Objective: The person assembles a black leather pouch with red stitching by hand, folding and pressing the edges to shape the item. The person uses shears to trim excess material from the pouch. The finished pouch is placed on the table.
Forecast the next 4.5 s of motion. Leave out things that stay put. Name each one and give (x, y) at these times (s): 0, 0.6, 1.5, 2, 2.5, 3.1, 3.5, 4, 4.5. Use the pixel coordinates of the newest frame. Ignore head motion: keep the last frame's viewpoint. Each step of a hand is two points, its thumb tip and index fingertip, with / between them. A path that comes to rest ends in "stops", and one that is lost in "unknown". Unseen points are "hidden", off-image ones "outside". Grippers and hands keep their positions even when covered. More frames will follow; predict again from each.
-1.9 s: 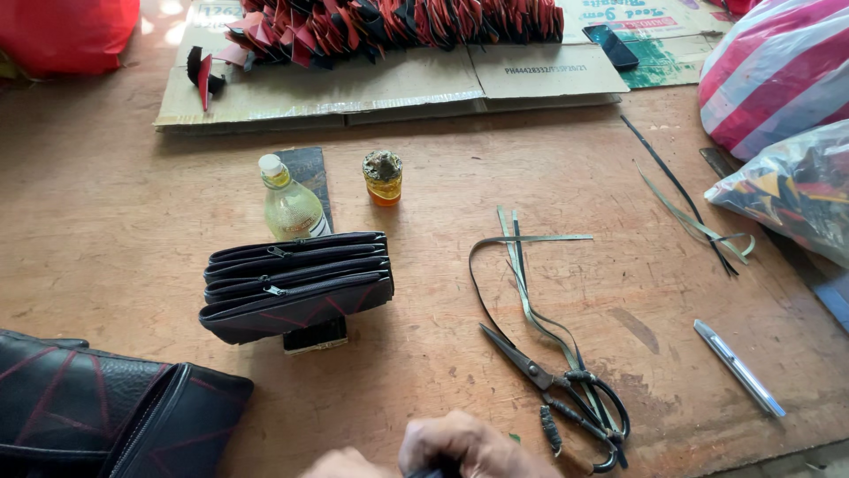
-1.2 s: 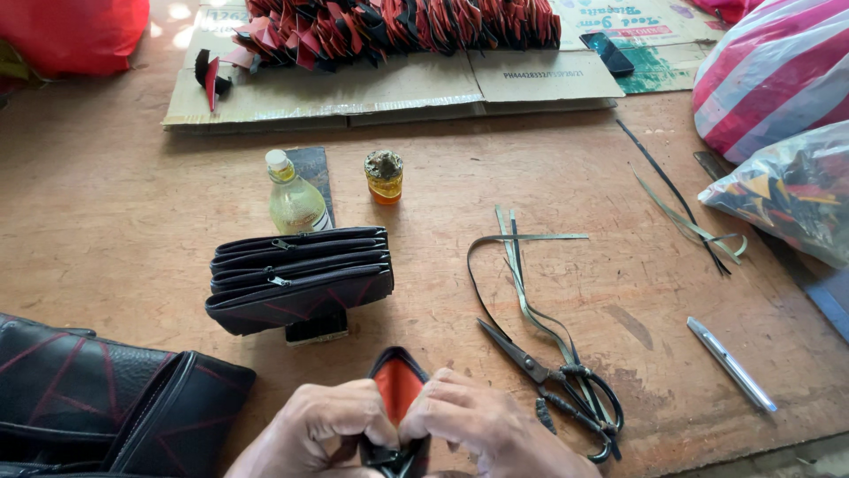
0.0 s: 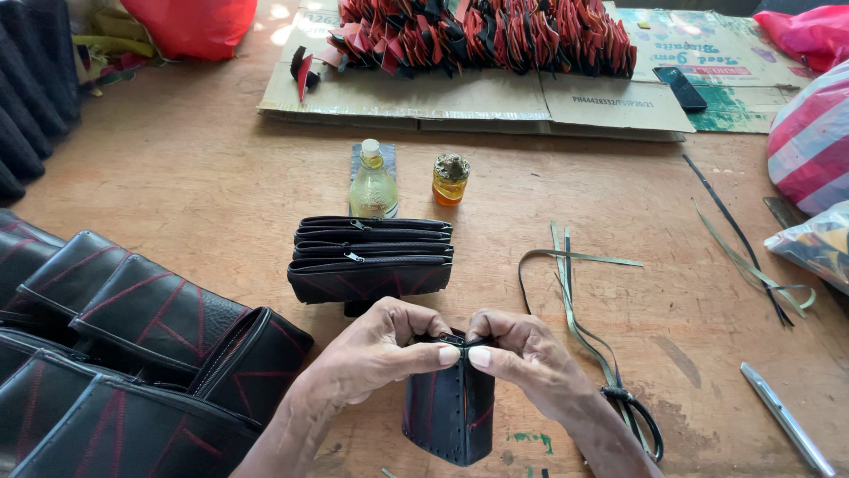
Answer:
black leather pouch with red stitching and orange lining: (448, 405) (445, 393) (442, 384) (443, 368) (448, 356) (447, 357) (445, 358) (464, 346) (448, 364)
left hand: (455, 354)/(450, 355) (450, 354)/(443, 346) (442, 381)/(418, 322) (439, 358)/(432, 322) (442, 351)/(450, 336) (449, 366)/(458, 353) (432, 346)/(448, 336) (456, 376)/(440, 332) (476, 429)/(472, 403)
right hand: (476, 357)/(476, 356) (468, 354)/(471, 353) (469, 388)/(466, 344) (465, 350)/(477, 295) (474, 388)/(465, 362) (476, 368)/(463, 364) (485, 383)/(478, 364) (500, 371)/(505, 349) (506, 413)/(479, 382)

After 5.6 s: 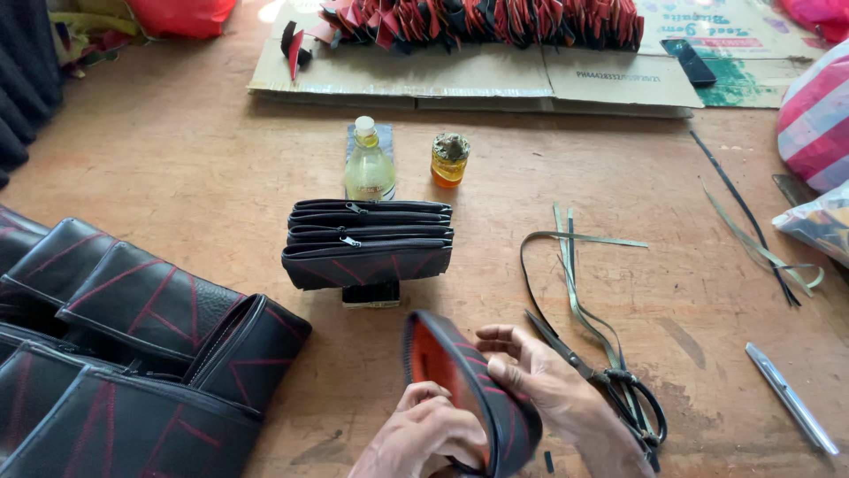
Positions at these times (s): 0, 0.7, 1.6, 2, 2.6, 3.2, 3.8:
black leather pouch with red stitching and orange lining: (471, 392) (463, 429) (459, 403) (459, 409) (467, 387) (447, 368) (463, 381)
left hand: (463, 453)/(477, 426) (474, 403)/(484, 387) (460, 366)/(460, 364) (462, 384)/(462, 380) (447, 375)/(456, 356) (445, 361)/(457, 345) (426, 376)/(455, 380)
right hand: (495, 356)/(487, 327) (499, 394)/(474, 361) (477, 366)/(490, 370) (484, 381)/(487, 378) (494, 347)/(505, 305) (472, 382)/(479, 341) (478, 375)/(483, 328)

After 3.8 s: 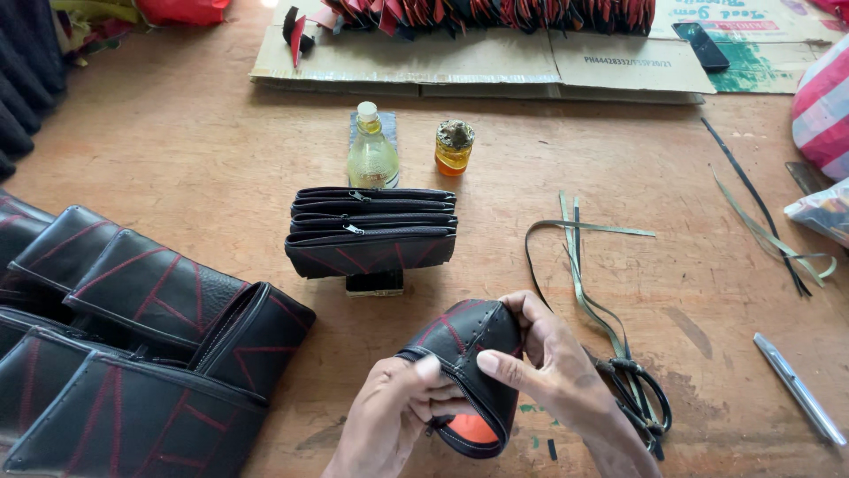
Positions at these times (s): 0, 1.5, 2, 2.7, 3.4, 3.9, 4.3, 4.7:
black leather pouch with red stitching and orange lining: (467, 369) (460, 372) (460, 371) (467, 367) (463, 369) (444, 380) (460, 402) (458, 415)
left hand: (430, 364)/(459, 368) (451, 348)/(457, 335) (452, 337)/(460, 330) (465, 364)/(464, 323) (479, 366)/(476, 326) (368, 331)/(389, 314) (425, 343)/(446, 326) (447, 361)/(449, 338)
right hand: (482, 364)/(487, 317) (470, 341)/(467, 337) (464, 331)/(472, 337) (485, 368)/(473, 320) (481, 370)/(486, 337) (542, 348)/(525, 326) (484, 359)/(470, 341) (465, 380)/(474, 355)

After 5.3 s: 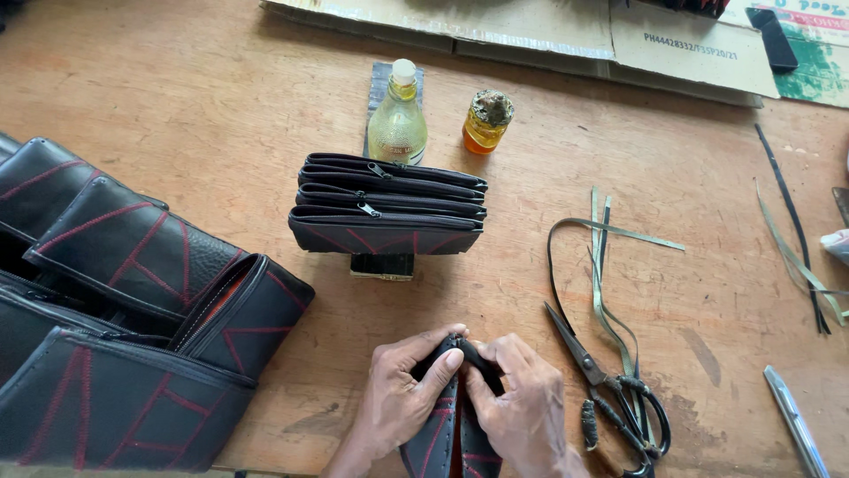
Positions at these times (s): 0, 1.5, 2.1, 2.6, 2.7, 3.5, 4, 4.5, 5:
black leather pouch with red stitching and orange lining: (454, 418) (453, 429) (452, 432) (456, 434) (456, 432) (460, 440) stops
left hand: (458, 353)/(458, 326) (460, 344)/(466, 330) (456, 348)/(465, 326) (459, 359)/(464, 317) (455, 368)/(455, 312) (457, 387)/(454, 320) (456, 405)/(445, 328) (454, 407)/(443, 328) (451, 432)/(439, 347)
right hand: (462, 366)/(481, 353) (479, 346)/(489, 347) (479, 365)/(482, 354) (476, 362)/(488, 360) (477, 366)/(484, 360) (478, 390)/(499, 380) (483, 417)/(491, 379) (474, 419)/(491, 380) (476, 439)/(484, 385)

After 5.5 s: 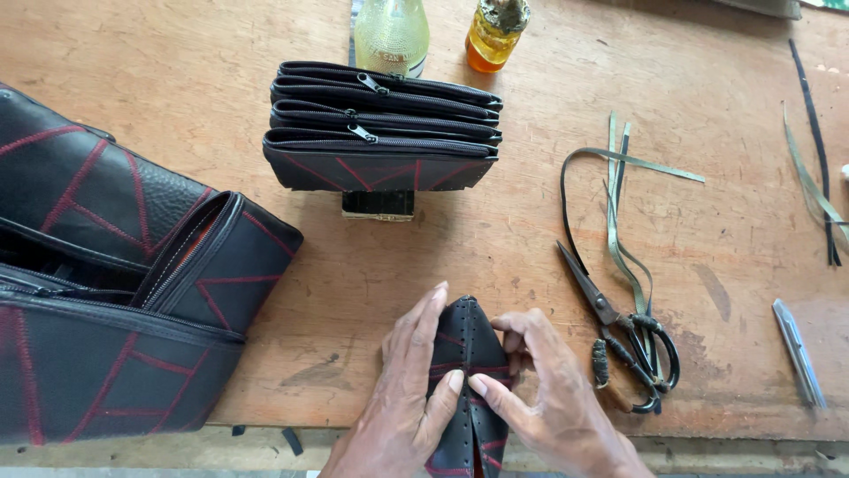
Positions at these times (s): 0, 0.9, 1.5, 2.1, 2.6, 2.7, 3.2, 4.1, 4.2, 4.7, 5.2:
black leather pouch with red stitching and orange lining: (467, 392) (466, 392) (463, 392) (463, 382) (471, 376) (461, 374) (444, 329) (462, 367) stops
left hand: (458, 375)/(440, 292) (459, 410)/(436, 303) (458, 410)/(433, 302) (462, 379)/(446, 288) (467, 349)/(455, 283) (453, 333)/(437, 285) (453, 370)/(413, 351) (459, 364)/(444, 323) (461, 364)/(445, 321) (467, 363)/(454, 320) (467, 337)/(444, 307)
right hand: (480, 383)/(496, 328) (486, 415)/(504, 381) (476, 412)/(503, 382) (474, 353)/(508, 357) (476, 318)/(497, 321) (481, 307)/(490, 305) (486, 355)/(491, 311) (479, 350)/(506, 352) (480, 348)/(507, 352) (478, 350)/(509, 349) (487, 326)/(506, 331)

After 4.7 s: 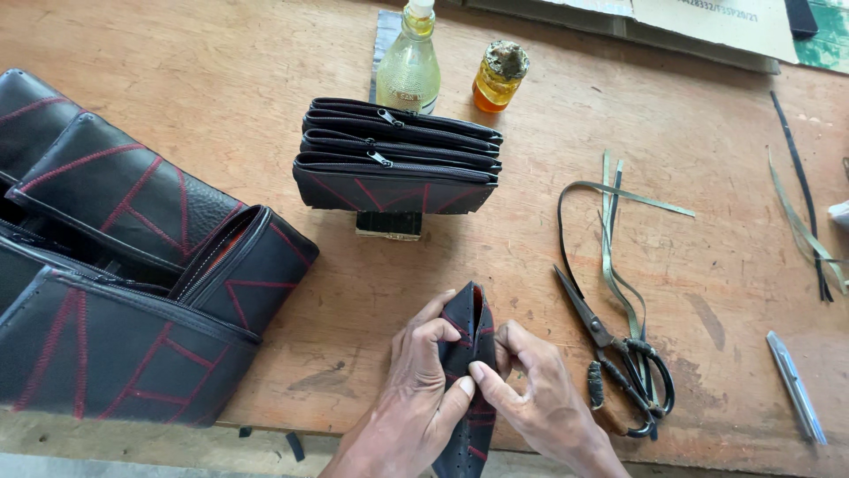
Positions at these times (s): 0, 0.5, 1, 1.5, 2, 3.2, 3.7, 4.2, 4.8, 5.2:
left hand: (467, 380)/(455, 335) (467, 354)/(446, 323) (466, 358)/(451, 325) (467, 355)/(441, 318) (467, 359)/(453, 313) (464, 324)/(451, 311) (466, 316)/(467, 281) (469, 310)/(472, 294) (466, 303)/(464, 292) (467, 307)/(463, 295)
right hand: (478, 369)/(508, 369) (487, 346)/(506, 352) (482, 345)/(504, 354) (483, 336)/(506, 347) (478, 335)/(507, 348) (476, 322)/(504, 343) (479, 306)/(484, 293) (477, 309)/(483, 298) (482, 302)/(483, 291) (487, 303)/(488, 292)

